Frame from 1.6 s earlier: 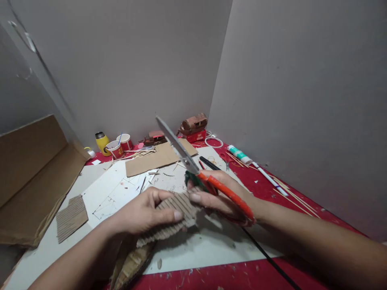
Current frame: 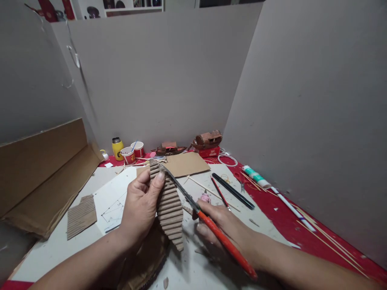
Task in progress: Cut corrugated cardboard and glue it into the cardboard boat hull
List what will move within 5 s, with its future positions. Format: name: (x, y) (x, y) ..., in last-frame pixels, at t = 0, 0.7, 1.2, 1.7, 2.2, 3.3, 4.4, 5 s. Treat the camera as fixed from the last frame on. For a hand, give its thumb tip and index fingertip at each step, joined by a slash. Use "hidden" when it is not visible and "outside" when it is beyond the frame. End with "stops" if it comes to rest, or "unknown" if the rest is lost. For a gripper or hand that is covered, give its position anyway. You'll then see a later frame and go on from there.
leaf-shaped corrugated cardboard piece: (168, 205) (171, 210) (171, 215) (147, 184) (152, 180) (158, 184) (162, 184) (165, 188)
left hand: (165, 173)/(169, 165) (168, 176)/(171, 168) (166, 174)/(171, 169) (136, 158)/(138, 155) (149, 165)/(150, 158) (162, 172)/(160, 167) (166, 174)/(165, 171) (165, 173)/(166, 173)
right hand: (192, 226)/(202, 229) (194, 225)/(208, 232) (194, 222)/(210, 232) unknown

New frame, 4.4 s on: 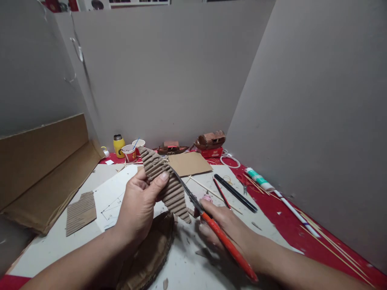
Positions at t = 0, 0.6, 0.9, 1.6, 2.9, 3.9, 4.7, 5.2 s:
leaf-shaped corrugated cardboard piece: (166, 184) (169, 188) (147, 173) (134, 221) (148, 263) (151, 262) (149, 254) (136, 252)
scissors with orange and green handles: (203, 214) (206, 211) (207, 195) hidden (200, 198) stops
cardboard boat hull: (148, 254) (148, 254) (148, 254) (148, 254) (143, 271) (148, 268) (147, 262) (131, 275)
left hand: (170, 173)/(169, 170) (169, 172)/(170, 172) (148, 166)/(151, 162) (130, 214)/(114, 210) (135, 253)/(146, 240) (140, 260)/(153, 234) (150, 233)/(153, 220) (130, 214)/(156, 226)
right hand: (193, 226)/(203, 225) (198, 220)/(212, 226) (207, 202)/(221, 203) unknown

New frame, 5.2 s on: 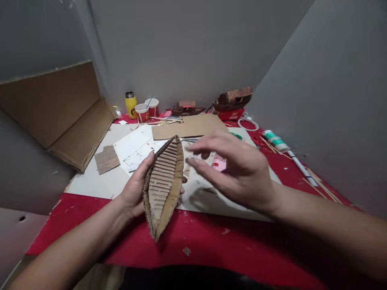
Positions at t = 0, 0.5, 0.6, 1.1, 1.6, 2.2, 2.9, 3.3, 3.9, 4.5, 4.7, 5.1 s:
leaf-shaped corrugated cardboard piece: (162, 179) (162, 191) (161, 190) (153, 173) (140, 159) (142, 158) (149, 174) (154, 168) (159, 169) (161, 176) (163, 167) (163, 158)
cardboard boat hull: (164, 186) (164, 200) (163, 199) (154, 180) (141, 167) (145, 164) (150, 178) (156, 170) (161, 168) (162, 176) (164, 167) (164, 158)
left hand: (155, 154)/(178, 162) (158, 158)/(176, 168) (157, 158)/(173, 166) (144, 149)/(158, 150) (128, 148)/(143, 147) (130, 149)/(144, 146) (139, 145)/(157, 146) (154, 158)/(159, 156) (159, 160)/(163, 157) (160, 161)/(163, 148) (161, 162)/(159, 148) (156, 160)/(160, 161)
right hand: (189, 158)/(182, 150) (174, 169)/(169, 167) (171, 168)/(168, 168) (161, 168)/(156, 160) (150, 196)/(154, 190) (150, 194)/(148, 197) (156, 150)/(157, 138) (160, 155)/(158, 149) (163, 153)/(161, 148) (162, 153)/(159, 152) (166, 147)/(162, 148) (166, 151)/(166, 140)

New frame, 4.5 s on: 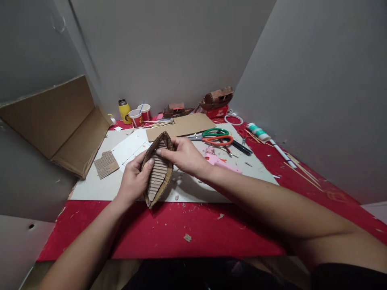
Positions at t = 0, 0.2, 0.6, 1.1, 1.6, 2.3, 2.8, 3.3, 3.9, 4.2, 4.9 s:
leaf-shaped corrugated cardboard piece: (158, 172) (159, 165) (158, 156) (158, 155) (157, 172) (158, 179) (157, 184) (155, 188) (158, 191) (154, 175) (173, 149)
cardboard boat hull: (158, 171) (160, 163) (159, 155) (158, 156) (157, 173) (158, 178) (157, 183) (155, 189) (158, 191) (155, 175) (174, 149)
left hand: (156, 159)/(158, 148) (156, 160)/(155, 148) (153, 158)/(156, 159) (155, 161)/(157, 159) (151, 156)/(147, 145) (151, 159)/(152, 155) (152, 158)/(154, 156) (149, 159)/(152, 160) (152, 161)/(155, 161) (149, 147)/(150, 148) (173, 124)/(179, 125)
right hand: (157, 152)/(154, 151) (160, 146)/(157, 147) (160, 149)/(159, 140) (155, 159)/(155, 156) (155, 163)/(155, 161) (153, 155)/(151, 156) (154, 155)/(156, 160) (154, 159)/(155, 164) (156, 165)/(154, 166) (158, 162)/(156, 164) (179, 140)/(175, 142)

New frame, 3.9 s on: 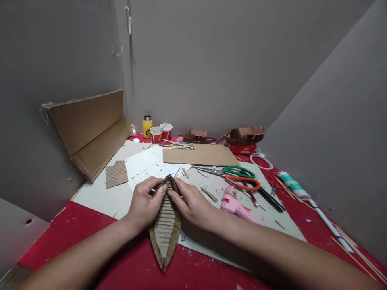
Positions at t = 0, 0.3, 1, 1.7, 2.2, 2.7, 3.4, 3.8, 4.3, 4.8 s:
leaf-shaped corrugated cardboard piece: (165, 223) (166, 202) (191, 178) (189, 168) (189, 170) (188, 170) (186, 161) (196, 160) (197, 190) (180, 201)
cardboard boat hull: (165, 223) (166, 202) (193, 178) (190, 168) (190, 170) (189, 170) (186, 161) (197, 158) (197, 190) (179, 201)
left hand: (166, 185)/(169, 186) (168, 170)/(168, 171) (197, 152)/(203, 155) (190, 144)/(192, 147) (190, 148)/(189, 148) (191, 150)/(190, 149) (185, 138)/(187, 142) (193, 145)/(194, 135) (192, 162)/(196, 153) (180, 193)/(177, 194)
right hand: (169, 191)/(166, 190) (173, 188)/(170, 190) (201, 170)/(195, 171) (194, 178)/(192, 178) (192, 186)/(196, 186) (190, 188)/(193, 187) (190, 179)/(189, 161) (199, 181)/(194, 153) (221, 208)/(201, 179) (200, 217)/(187, 191)

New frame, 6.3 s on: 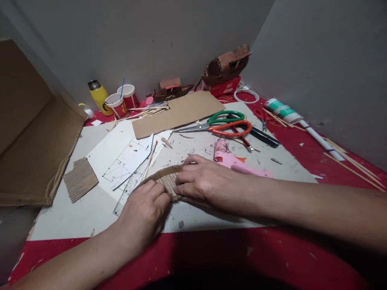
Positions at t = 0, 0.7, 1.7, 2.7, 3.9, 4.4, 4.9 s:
leaf-shaped corrugated cardboard piece: (169, 184) (174, 189) (162, 145) (176, 167) (159, 116) (135, 133) (135, 141)
cardboard boat hull: (168, 183) (172, 189) (165, 147) (176, 168) (159, 116) (136, 132) (136, 143)
left hand: (167, 202)/(173, 205) (166, 208)/(175, 201) (129, 182)/(99, 144) (178, 155)/(179, 142) (145, 133)/(157, 127) (119, 112)/(139, 109) (111, 117)/(144, 119)
right hand: (179, 193)/(189, 201) (174, 176)/(171, 178) (171, 137)/(174, 141) (178, 148)/(173, 153) (185, 125)/(183, 124) (201, 130)/(199, 136) (225, 120)/(220, 124)

